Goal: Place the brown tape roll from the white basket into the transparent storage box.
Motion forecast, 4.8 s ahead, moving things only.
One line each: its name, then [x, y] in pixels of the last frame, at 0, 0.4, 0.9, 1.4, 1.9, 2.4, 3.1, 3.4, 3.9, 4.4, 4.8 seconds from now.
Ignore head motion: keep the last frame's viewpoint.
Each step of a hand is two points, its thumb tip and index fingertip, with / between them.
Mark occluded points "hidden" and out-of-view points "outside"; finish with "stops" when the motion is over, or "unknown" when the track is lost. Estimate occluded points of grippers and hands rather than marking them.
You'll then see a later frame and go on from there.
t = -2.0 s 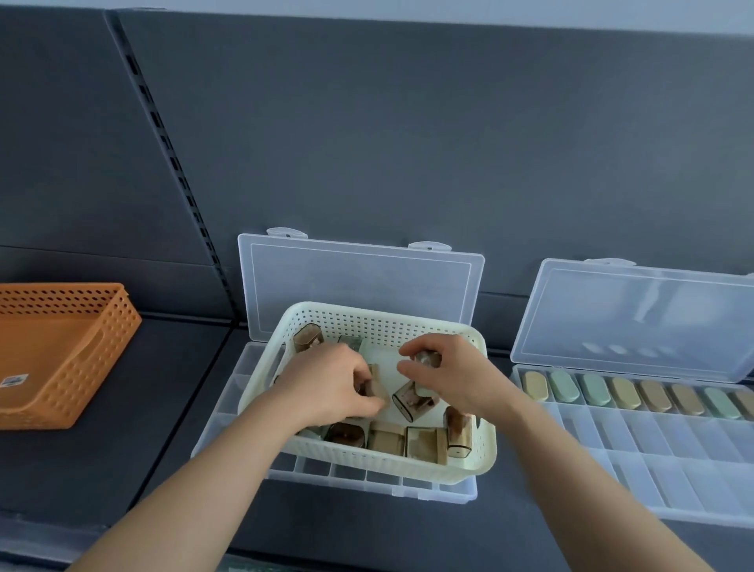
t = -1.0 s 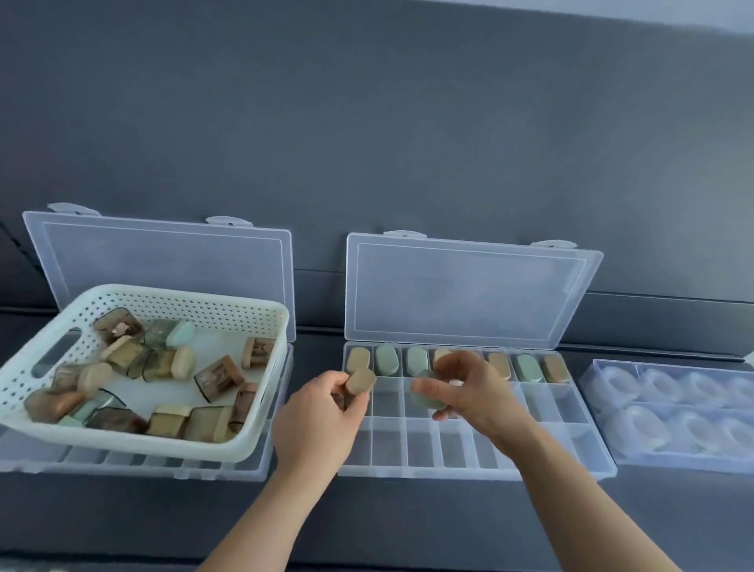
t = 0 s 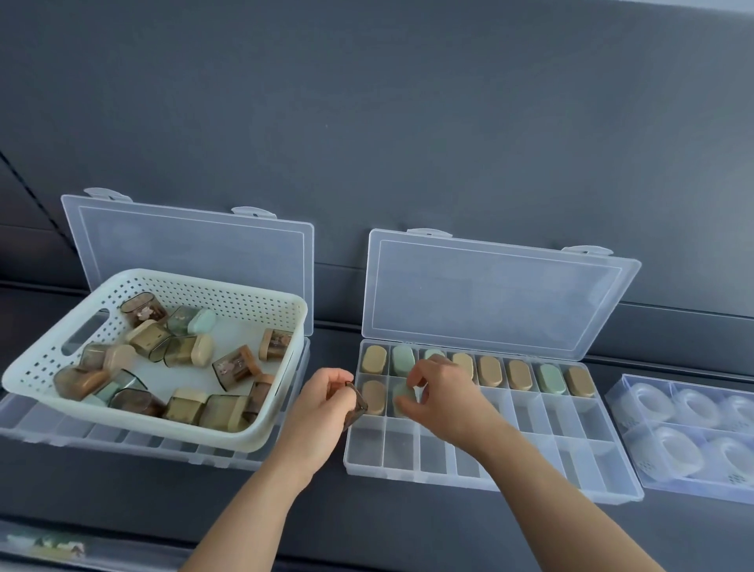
brown-lidded pencil sharpener: [352, 403] [397, 376] [444, 397] [436, 401] stops
yellow-lidded pencil sharpener: [188, 350] [188, 350] [188, 350] [188, 350] [189, 347] [190, 344] [276, 315] [442, 374] [466, 404] stops
brown-lidded pencil sharpener: [236, 367] [236, 367] [236, 367] [236, 367] [236, 367] [236, 367] [347, 347] [515, 381] [539, 399] [509, 402] [500, 408]
left hand: [349, 392]/[358, 375] [398, 375]/[384, 359] [417, 401]/[407, 367] [415, 397]/[403, 359] [225, 348]/[232, 311] [191, 360]/[210, 333] [267, 298]/[291, 292] [458, 395]/[446, 358] [481, 409]/[475, 370] [482, 407]/[468, 369] [468, 405]/[458, 374]
right hand: [398, 392]/[406, 382] [403, 408]/[413, 378] [447, 404]/[449, 390] [428, 402]/[442, 392] [314, 348]/[315, 315] [235, 366]/[227, 333] [338, 354]/[350, 319] [518, 380]/[527, 363] [543, 404]/[547, 381] [504, 414]/[501, 382] [494, 417]/[491, 388]

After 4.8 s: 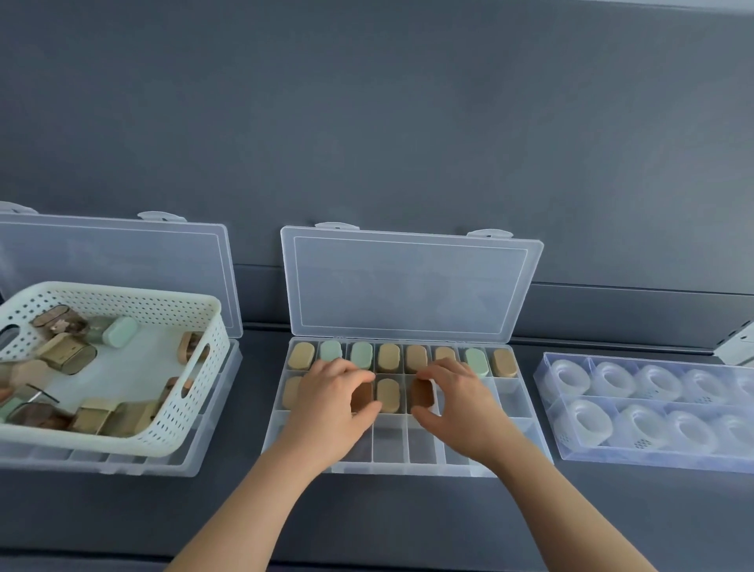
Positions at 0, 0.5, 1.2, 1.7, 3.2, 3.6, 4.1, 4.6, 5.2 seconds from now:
green-lidded pencil sharpener: [111, 330] [111, 330] [113, 335] [48, 304] [454, 394] stops
tan-lidded pencil sharpener: [190, 347] [190, 347] [180, 346] [127, 321] [489, 394] stops
brown-lidded pencil sharpener: [40, 416] [40, 416] [40, 416] [40, 416] [40, 416] [40, 416] [40, 416] [40, 416] outside
yellow-lidded pencil sharpener: [92, 416] [92, 416] [92, 416] [92, 416] [92, 416] [92, 416] hidden hidden [104, 405]
yellow-lidded pencil sharpener: [132, 419] [132, 419] [132, 419] [132, 419] [132, 419] [132, 419] [132, 419] [152, 404] [154, 341]
brown-lidded pencil sharpener: [168, 394] [168, 394] [168, 394] [168, 394] [168, 394] [168, 394] [168, 394] [180, 402] [191, 344]
left hand: [384, 392]/[379, 363] [189, 338]/[194, 301] [106, 345]/[129, 308] [27, 323]/[43, 280] [464, 396]/[442, 365] [406, 379]/[399, 346] [152, 374]/[165, 344] [162, 422]/[207, 374] [57, 426]/[95, 400]
right hand: [413, 402]/[413, 375] [245, 343]/[249, 306] [185, 335]/[187, 333] [115, 340]/[132, 294] [490, 400]/[481, 372] [447, 383]/[447, 351] [176, 375]/[191, 344] [191, 367]/[185, 361] [187, 375]/[180, 365]

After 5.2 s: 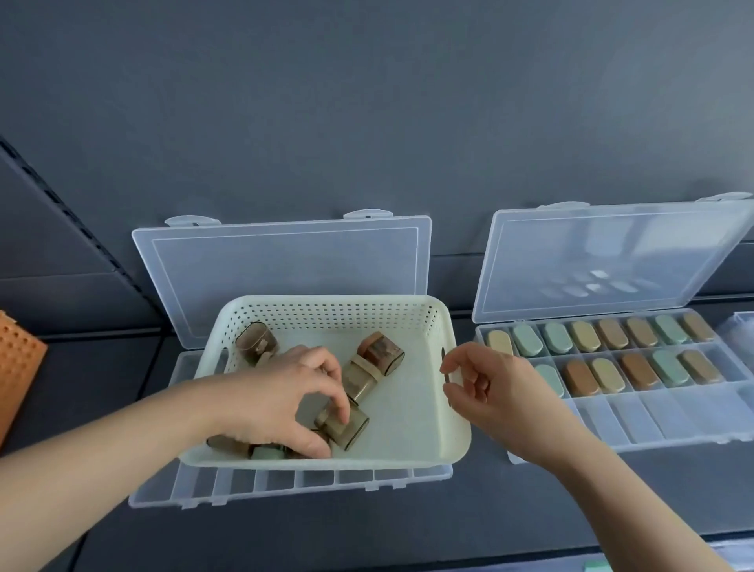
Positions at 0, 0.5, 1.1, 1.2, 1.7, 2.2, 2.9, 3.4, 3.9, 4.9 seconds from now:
brown-lidded pencil sharpener: [308, 434] [305, 422] [289, 401] [289, 401] [289, 401] [308, 377] outside outside [722, 358] [722, 358]
green-lidded pencil sharpener: [269, 452] [269, 452] [269, 452] [269, 452] [299, 394] [247, 358] [719, 353] outside outside outside
yellow-lidded pencil sharpener: [342, 423] [358, 371] stops
left hand: [339, 455]/[354, 422] [301, 452]/[322, 410] [301, 438]/[318, 383] [301, 429]/[313, 384] [311, 411]/[319, 364] [245, 364]/[273, 325] [722, 380]/[698, 336] outside/[740, 363] outside [716, 345]/[685, 313]
right hand: [449, 385]/[443, 376] [451, 390]/[441, 377] [453, 391]/[441, 381] [453, 391]/[441, 380] [408, 373]/[401, 334] [337, 374]/[326, 334] outside/[753, 331] [748, 365]/[721, 351] outside [752, 355]/[721, 347]

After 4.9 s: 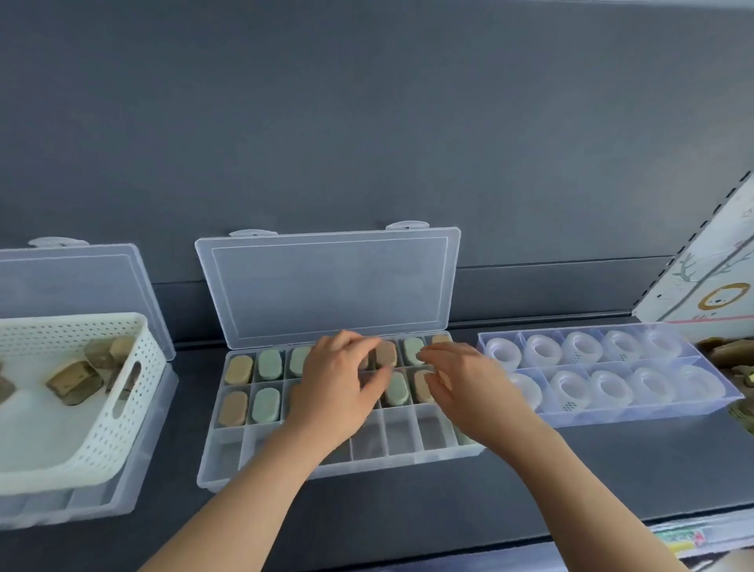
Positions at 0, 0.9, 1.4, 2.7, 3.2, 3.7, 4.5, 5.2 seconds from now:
yellow-lidded pencil sharpener: [74, 382] [35, 395] outside [222, 456] stops
yellow-lidded pencil sharpener: [104, 351] [101, 353] [85, 344] [270, 443] [266, 448] stops
brown-lidded pencil sharpener: [112, 379] [112, 379] [112, 379] [112, 379] [112, 379] [108, 379] outside [13, 411]
yellow-lidded pencil sharpener: outside outside outside outside outside outside outside [123, 385]
left hand: [391, 362]/[383, 333] [25, 403]/[45, 372] outside [229, 463]/[227, 435] [220, 453]/[218, 415] [117, 398]/[131, 352] outside [15, 425]/[25, 385]
right hand: [432, 371]/[418, 365] [87, 356]/[103, 350] [79, 345]/[77, 326] [259, 464]/[263, 426] [233, 453]/[251, 410] [107, 377]/[119, 345] outside/[3, 365] [141, 371]/[133, 345]

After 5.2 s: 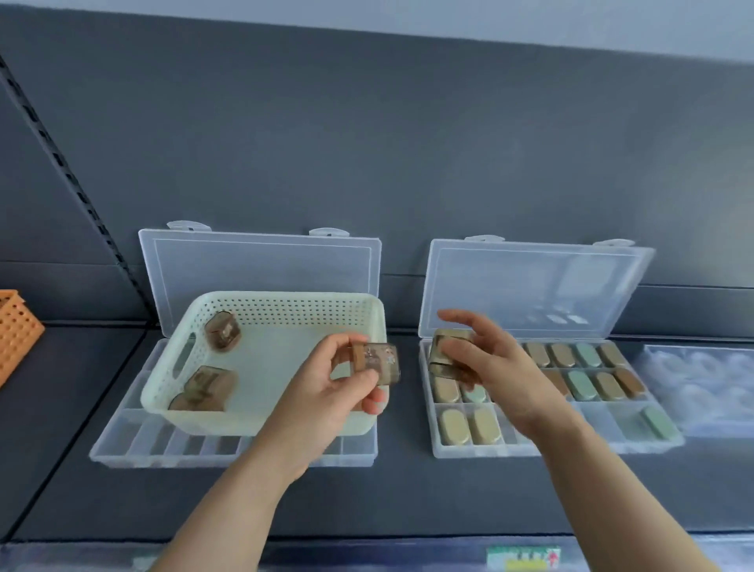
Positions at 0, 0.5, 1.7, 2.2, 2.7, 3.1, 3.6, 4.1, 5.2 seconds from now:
brown-lidded pencil sharpener: [375, 363] [508, 414] hidden [508, 419] stops
yellow-lidded pencil sharpener: [451, 351] [566, 405] hidden [541, 423] stops
tan-lidded pencil sharpener: [212, 383] [212, 383] [212, 383] [212, 383] [227, 373] [267, 365] [270, 338] [243, 361] [518, 365]
brown-lidded pencil sharpener: [196, 405] [196, 405] [196, 405] [196, 405] [196, 405] [196, 405] [205, 405] [164, 324] [438, 333]
brown-lidded pencil sharpener: [223, 331] [223, 331] [223, 331] [223, 331] [223, 331] [223, 331] [223, 331] [219, 324] [464, 312]
left hand: [381, 374]/[374, 345] [540, 435]/[510, 394] [341, 366]/[329, 336] [203, 359]/[208, 329] [202, 359]/[213, 334] [216, 387]/[234, 365] [221, 407]/[241, 384] [170, 338]/[175, 307] [468, 337]/[452, 305]
right hand: [444, 343]/[433, 322] [588, 390]/[559, 378] [403, 369]/[392, 332] [232, 363]/[239, 352] [228, 374]/[226, 357] [272, 359]/[263, 347] [269, 329]/[255, 326] [207, 333]/[228, 314] [473, 304]/[457, 339]

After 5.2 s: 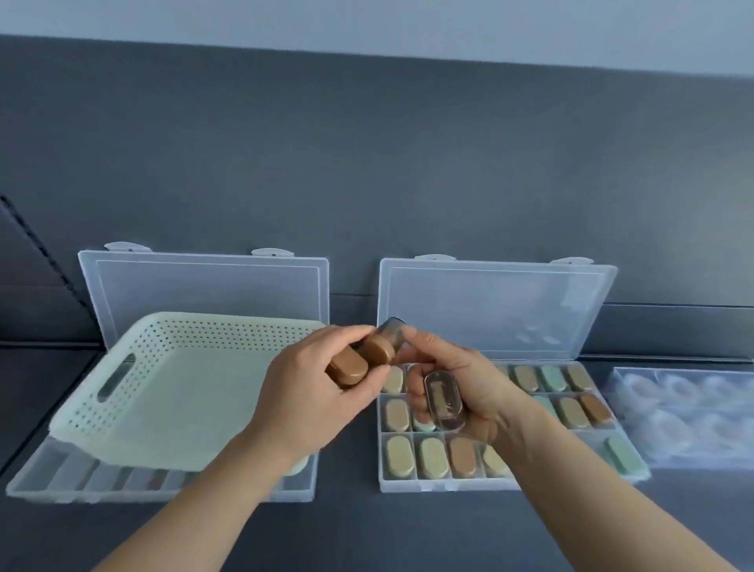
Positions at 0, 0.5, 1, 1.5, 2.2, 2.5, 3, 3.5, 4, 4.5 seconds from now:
tan-lidded pencil sharpener: [444, 399] [590, 414] [592, 434] [564, 450] [559, 454] stops
brown-lidded pencil sharpener: [346, 367] [506, 422] [506, 438] [482, 447] [573, 423] [592, 435] [582, 449] stops
brown-lidded pencil sharpener: [383, 342] [528, 420] [525, 453] stops
left hand: [388, 369]/[379, 332] [546, 426]/[529, 418] [543, 446]/[513, 425] [507, 456]/[498, 426] [590, 452]/[571, 404] [581, 455]/[556, 415] [574, 455]/[552, 412] [478, 415]/[465, 383] [161, 408]/[129, 365] [97, 408]/[64, 368]
right hand: [401, 332]/[385, 369] [582, 396]/[564, 398] [592, 427]/[580, 412] [560, 462]/[547, 421] [598, 418]/[588, 398] [612, 437]/[606, 424] [589, 443]/[592, 439] [497, 405]/[497, 389] [283, 407]/[315, 380] [266, 406]/[283, 383]

